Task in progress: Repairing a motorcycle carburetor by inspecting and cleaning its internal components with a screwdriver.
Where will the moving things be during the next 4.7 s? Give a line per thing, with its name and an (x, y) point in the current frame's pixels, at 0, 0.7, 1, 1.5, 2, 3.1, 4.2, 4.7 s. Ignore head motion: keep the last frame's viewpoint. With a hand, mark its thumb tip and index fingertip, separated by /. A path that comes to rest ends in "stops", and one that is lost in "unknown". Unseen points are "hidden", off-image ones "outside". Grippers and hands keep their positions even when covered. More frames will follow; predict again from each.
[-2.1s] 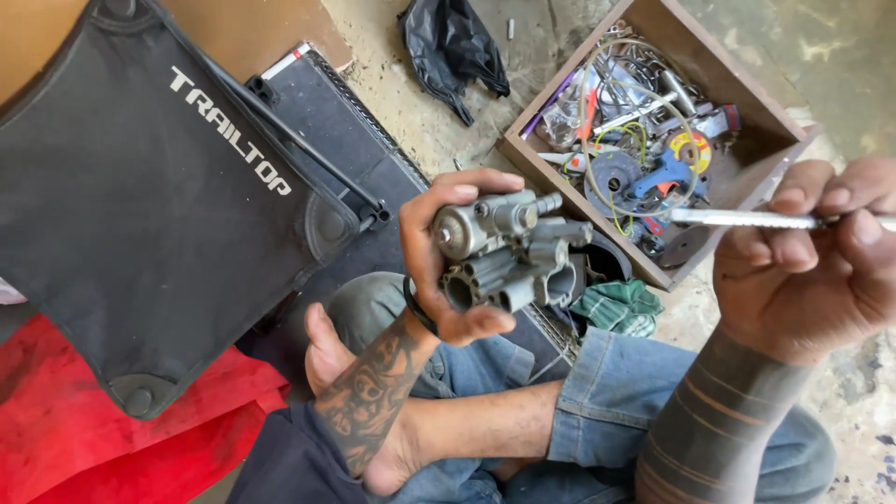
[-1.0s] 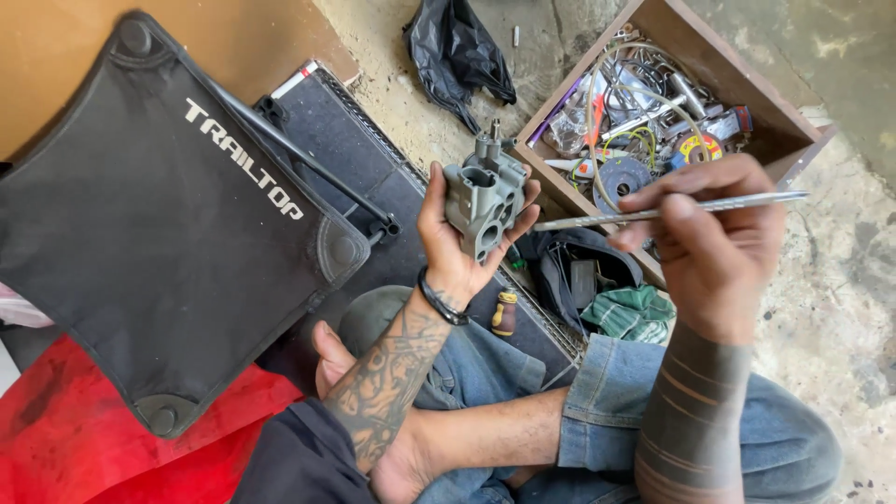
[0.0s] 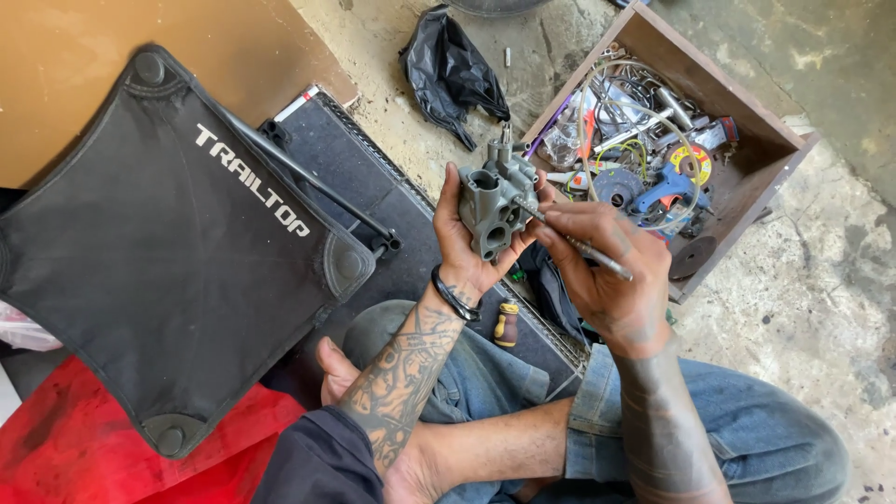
grey metal carburetor: (496, 199) (487, 197) (484, 196) (484, 196) (488, 192) (492, 199) (592, 269) (564, 288)
long metal screwdriver shaft: (574, 239) (657, 234) (635, 238) (609, 252) (582, 264) (583, 229) (710, 207) (435, 281)
left hand: (447, 154)/(515, 157) (435, 161)/(523, 162) (434, 162)/(521, 163) (432, 160)/(517, 157) (434, 161)/(519, 152) (434, 169)/(492, 169) (574, 281)/(586, 223) (551, 317)/(566, 238)
right hand: (536, 224)/(546, 217) (644, 227)/(655, 215) (612, 235)/(628, 221) (579, 249)/(597, 238) (548, 257)/(566, 247) (539, 211)/(542, 199) (750, 165)/(743, 178) (448, 290)/(428, 275)

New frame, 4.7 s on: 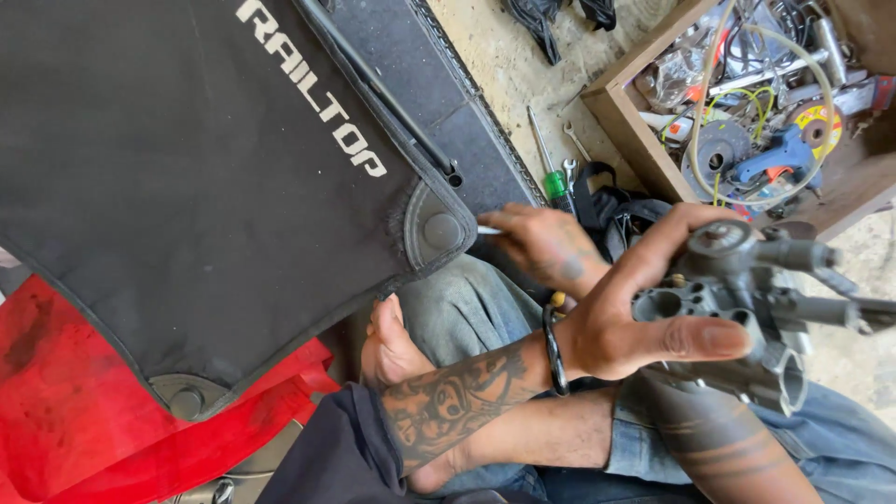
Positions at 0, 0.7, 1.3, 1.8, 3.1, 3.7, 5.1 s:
grey metal carburetor: (742, 305) (700, 279) (679, 231) (661, 188) (673, 189) (674, 181) (663, 148)
long metal screwdriver shaft: (493, 230) (499, 207) (505, 185) (786, 105) (822, 136) (827, 140) (791, 168)
left hand: (730, 344)/(749, 235) (717, 330)/(716, 227) (705, 275)/(686, 181) (684, 226)/(672, 143) (695, 237)/(684, 135) (698, 238)/(680, 122) (676, 195)/(621, 83)
right hand: (505, 243)/(486, 222) (593, 224)/(585, 204) (635, 206)/(633, 185) (742, 127)/(739, 101) (734, 169)/(744, 127) (743, 153)/(765, 121) (696, 165)/(726, 152)

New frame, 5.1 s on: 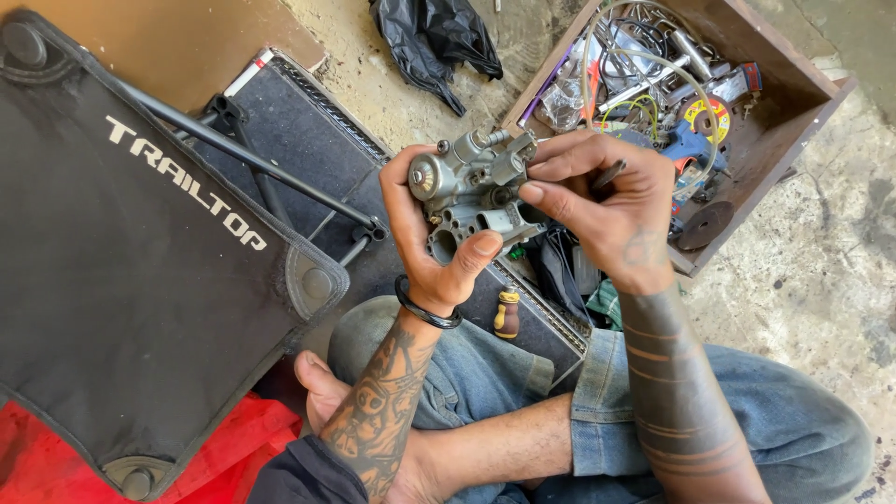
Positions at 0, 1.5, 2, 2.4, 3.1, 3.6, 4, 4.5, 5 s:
grey metal carburetor: (476, 196) (485, 202) (487, 205) (495, 205) (498, 207) (499, 209) (501, 209) (501, 209) (493, 210)
long metal screwdriver shaft: (605, 179) (599, 232) (615, 225) (627, 231) (640, 196) (636, 210) (635, 216) (626, 237) (600, 246)
left hand: (489, 237)/(432, 149) (488, 232)/(457, 148) (477, 233)/(459, 147) (481, 231)/(465, 146) (471, 216)/(478, 147) (476, 217)/(477, 149) (474, 215)/(480, 150) (484, 225)/(474, 147) (492, 240)/(455, 155)
right hand: (532, 194)/(548, 179) (534, 184)/(548, 180) (535, 188)/(562, 152) (548, 182)/(563, 160) (559, 175)/(569, 153) (564, 183)/(558, 154) (554, 182)/(559, 168) (572, 182)/(582, 186) (554, 183)/(569, 190)

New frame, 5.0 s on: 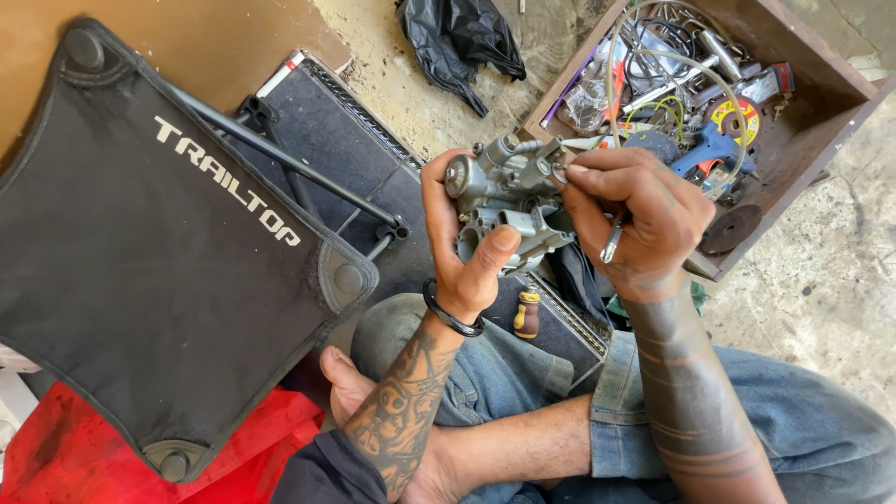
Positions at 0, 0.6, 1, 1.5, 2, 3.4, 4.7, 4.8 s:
long metal screwdriver shaft: (613, 238) (602, 251) (602, 254) (657, 242) (669, 211) (657, 191) (598, 196) (598, 194)
left hand: (507, 231)/(470, 151) (513, 237)/(477, 155) (514, 240)/(477, 155) (514, 247)/(487, 157) (508, 242)/(494, 159) (505, 225)/(492, 175) (500, 218)/(475, 161) (509, 226)/(479, 160)
right hand: (567, 177)/(582, 183) (563, 183)/(579, 189) (565, 186)/(578, 187) (572, 197)/(597, 190) (578, 207)/(602, 195) (587, 210)/(598, 200) (553, 197)/(559, 184) (560, 203)/(568, 191)

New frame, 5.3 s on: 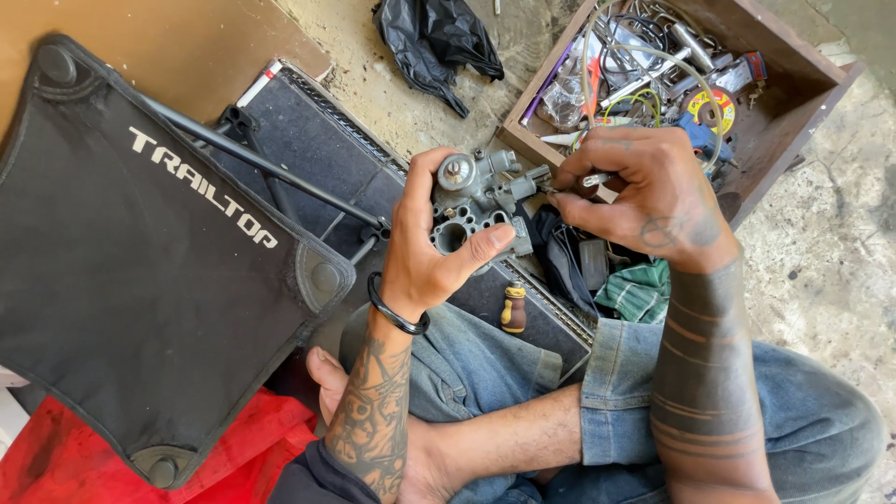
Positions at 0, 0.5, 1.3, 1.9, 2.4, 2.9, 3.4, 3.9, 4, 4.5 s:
grey metal carburetor: (480, 207) (478, 205) (476, 202) (480, 203) (484, 208) (484, 210) (466, 220) (471, 217) stops
long metal screwdriver shaft: (596, 181) (568, 182) (563, 178) (566, 193) (584, 203) (592, 204) (576, 224) (578, 209) (575, 208) (546, 194)
left hand: (505, 232)/(466, 159) (504, 224)/(465, 157) (519, 214)/(463, 153) (524, 223)/(468, 157) (526, 236)/(480, 167) (517, 242)/(480, 166) (489, 251)/(471, 180) (496, 244)/(469, 168) (494, 244)/(468, 169) (498, 236)/(465, 166)
right hand: (564, 200)/(562, 191) (550, 202)/(550, 184) (524, 181)/(535, 162) (547, 186)/(530, 159) (567, 196)/(541, 172) (576, 212)/(540, 176) (570, 238)/(528, 196) (553, 230)/(530, 183) (551, 230)/(532, 182) (527, 210)/(531, 164)

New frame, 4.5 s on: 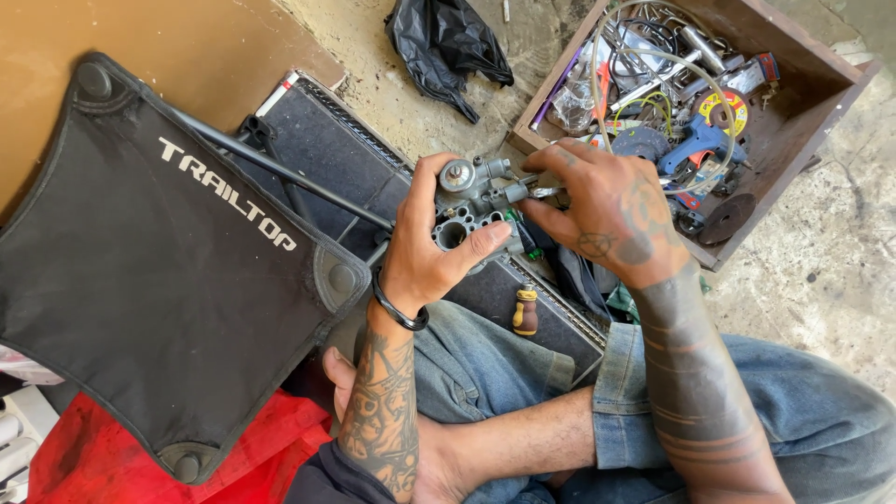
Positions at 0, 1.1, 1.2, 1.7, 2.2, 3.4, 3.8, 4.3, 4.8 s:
grey metal carburetor: (476, 209) (475, 216) (478, 213) (485, 211) (476, 202) (481, 246) (494, 243) (486, 220) (471, 203)
long metal screwdriver shaft: (547, 192) (562, 211) (562, 204) (553, 199) (558, 187) (583, 229) (618, 167) (595, 185) (560, 191)
left hand: (501, 231)/(468, 166) (501, 238)/(474, 173) (502, 236)/(474, 171) (524, 232)/(480, 168) (519, 220)/(469, 161) (496, 244)/(499, 213) (516, 246)/(508, 210) (499, 213)/(485, 181) (481, 193)/(462, 165)
right hand: (530, 208)/(532, 164) (554, 220)/(546, 186) (544, 218)/(542, 180) (537, 211)/(538, 183) (530, 193)/(534, 161) (555, 247)/(547, 248) (573, 181)/(562, 177) (556, 212)/(555, 198) (523, 205)/(541, 194)

